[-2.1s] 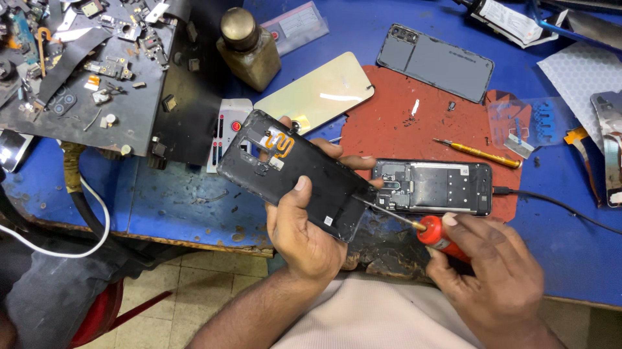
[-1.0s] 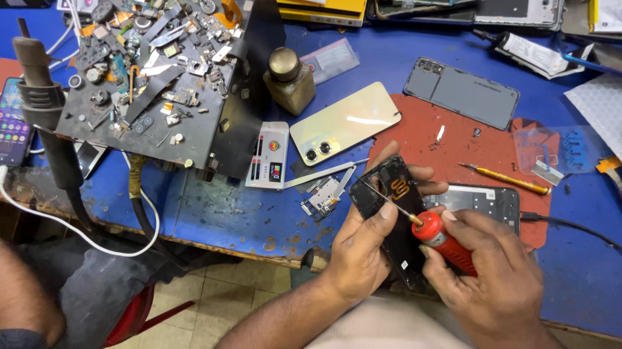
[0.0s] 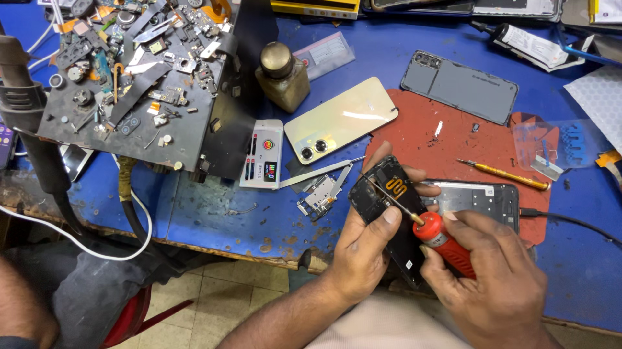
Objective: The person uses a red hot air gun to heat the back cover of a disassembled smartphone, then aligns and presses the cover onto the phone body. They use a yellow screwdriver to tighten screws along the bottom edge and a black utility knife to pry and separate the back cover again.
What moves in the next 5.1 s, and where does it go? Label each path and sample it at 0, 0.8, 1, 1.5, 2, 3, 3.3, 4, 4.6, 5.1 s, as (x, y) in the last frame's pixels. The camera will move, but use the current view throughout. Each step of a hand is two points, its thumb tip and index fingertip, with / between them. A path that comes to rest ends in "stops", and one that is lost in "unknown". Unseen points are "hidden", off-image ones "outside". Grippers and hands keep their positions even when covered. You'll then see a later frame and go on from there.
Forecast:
black phone back cover: (397, 219) (394, 222) (394, 223) (391, 225) (383, 226) (382, 206) (377, 198) (372, 198) (369, 200) (368, 202)
red electric tool with thin metal tip: (451, 247) (442, 253) (440, 254) (437, 255) (442, 259) (431, 268) (424, 276) (421, 280) (420, 282) (414, 281)
left hand: (393, 207)/(388, 147) (392, 211)/(388, 152) (392, 210)/(391, 154) (389, 211)/(393, 156) (369, 205)/(386, 155) (315, 202)/(354, 138) (303, 201)/(343, 131) (298, 210)/(331, 136) (295, 212)/(330, 138) (298, 221)/(329, 138)
right hand: (427, 254)/(453, 219) (419, 258)/(443, 228) (420, 258)/(440, 229) (415, 262)/(436, 229) (418, 267)/(438, 233) (408, 272)/(427, 238) (406, 283)/(421, 246) (400, 290)/(418, 251) (398, 293)/(417, 251) (392, 291)/(412, 251)

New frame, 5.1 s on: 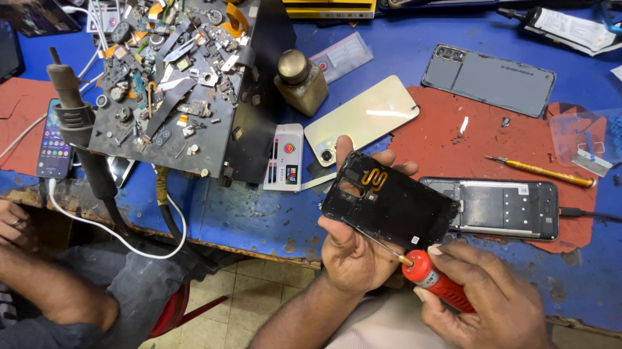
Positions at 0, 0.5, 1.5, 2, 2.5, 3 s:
black phone back cover: (389, 204) (399, 208) (405, 207) (378, 194) (377, 195) (368, 196)
red electric tool with thin metal tip: (443, 284) (441, 283) (439, 279) (487, 279) (454, 288) (455, 288)
left hand: (318, 223)/(348, 140) (330, 227)/(361, 148) (336, 225)/(372, 149) (302, 211)/(340, 132) (295, 202)/(336, 134) (287, 209)/(326, 136)
right hand: (419, 293)/(440, 252) (419, 290)/(439, 253) (416, 284)/(435, 247) (455, 286)/(482, 244) (432, 296)/(449, 257) (433, 295)/(453, 261)

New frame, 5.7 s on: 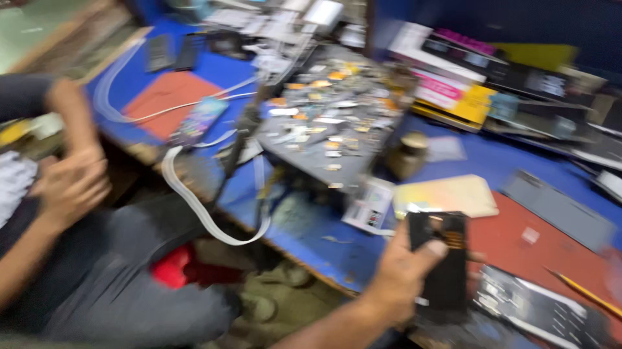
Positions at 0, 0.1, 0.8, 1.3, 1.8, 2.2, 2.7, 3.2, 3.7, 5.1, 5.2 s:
black phone back cover: (439, 267) (426, 267) (484, 342) (524, 326) (447, 309) (518, 302) (561, 310) (567, 319) outside outside outside
left hand: (440, 245)/(440, 217) (428, 248)/(426, 230) (481, 295)/(462, 304) (388, 281)/(394, 286) (430, 301)/(433, 287) (480, 304)/(480, 293) (533, 308)/(544, 298) (522, 320)/(536, 323) (516, 323)/(523, 326) (453, 330)/(470, 313) (450, 330)/(469, 314)

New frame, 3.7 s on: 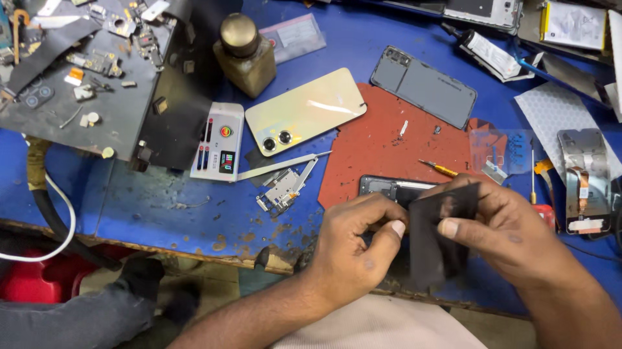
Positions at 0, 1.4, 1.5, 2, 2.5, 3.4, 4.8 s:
black phone back cover: (439, 236) (422, 237) (418, 238) (423, 225) (420, 225) stops
left hand: (396, 226)/(402, 226) (343, 250)/(356, 230) (341, 251)/(354, 231) (357, 265)/(367, 237) (365, 271)/(378, 238) (361, 273)/(373, 237) (364, 270)/(376, 233)
right hand: (447, 228)/(439, 209) (407, 231)/(398, 212) (400, 232)/(394, 213) (402, 220)/(404, 205) (402, 224)/(397, 202) (405, 224)/(404, 202) (404, 224)/(399, 200)

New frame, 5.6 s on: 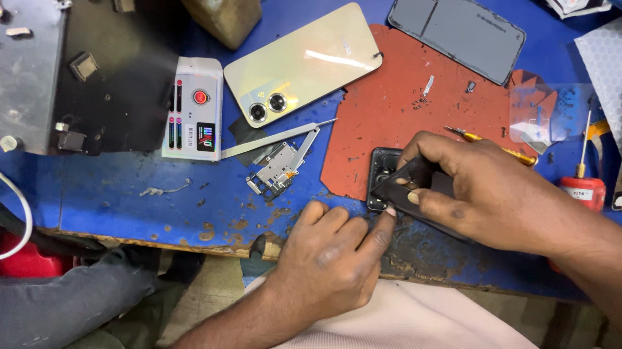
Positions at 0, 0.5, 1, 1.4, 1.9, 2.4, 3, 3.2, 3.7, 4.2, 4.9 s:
black phone back cover: (431, 199) (428, 195) (426, 196) (427, 198) (428, 200) (428, 198) (430, 194) (430, 194) (426, 186) (434, 174) (432, 175)
yellow screwdriver: (494, 146) (494, 146) (494, 146) (494, 146) (494, 146) (494, 146) (494, 146) (494, 146) (494, 146) (494, 146) (482, 150)
right hand: (411, 201)/(406, 173) (404, 203)/(402, 172) (404, 204)/(400, 171) (409, 204)/(404, 173) (413, 204)/(412, 175) (408, 207)/(404, 173) (408, 206)/(401, 177) (406, 206)/(401, 175) (408, 201)/(393, 163) (426, 209)/(418, 183) (518, 174)/(530, 162)

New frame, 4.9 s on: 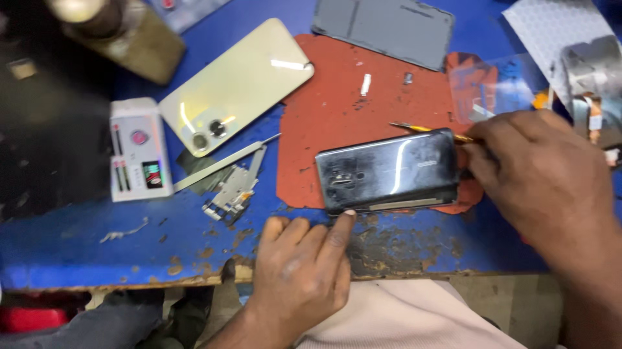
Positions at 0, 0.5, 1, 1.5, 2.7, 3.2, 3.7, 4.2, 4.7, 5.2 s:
black phone back cover: (387, 171) (387, 171) (387, 171) (387, 171) (390, 172) (389, 172) (387, 173) (400, 170) (407, 163) (400, 165)
yellow screwdriver: (442, 134) (502, 194) (435, 209) (420, 215) (423, 216) (421, 225) (423, 231) (478, 271) (385, 252) (385, 249)
left hand: (339, 252)/(348, 210) (343, 251)/(351, 214) (346, 252)/(354, 216) (345, 257)/(352, 213) (340, 222)/(348, 171) (343, 225)/(346, 171) (339, 221)/(344, 173) (349, 213)/(346, 168) (350, 197)/(348, 162) (349, 214)/(347, 165)
right hand: (481, 152)/(489, 139) (513, 180)/(510, 156) (417, 218)/(439, 199) (401, 220)/(428, 201) (403, 219)/(432, 203) (399, 226)/(434, 209) (400, 226)/(434, 211) (432, 235)/(435, 222) (381, 207)/(373, 197) (383, 216)/(374, 201)

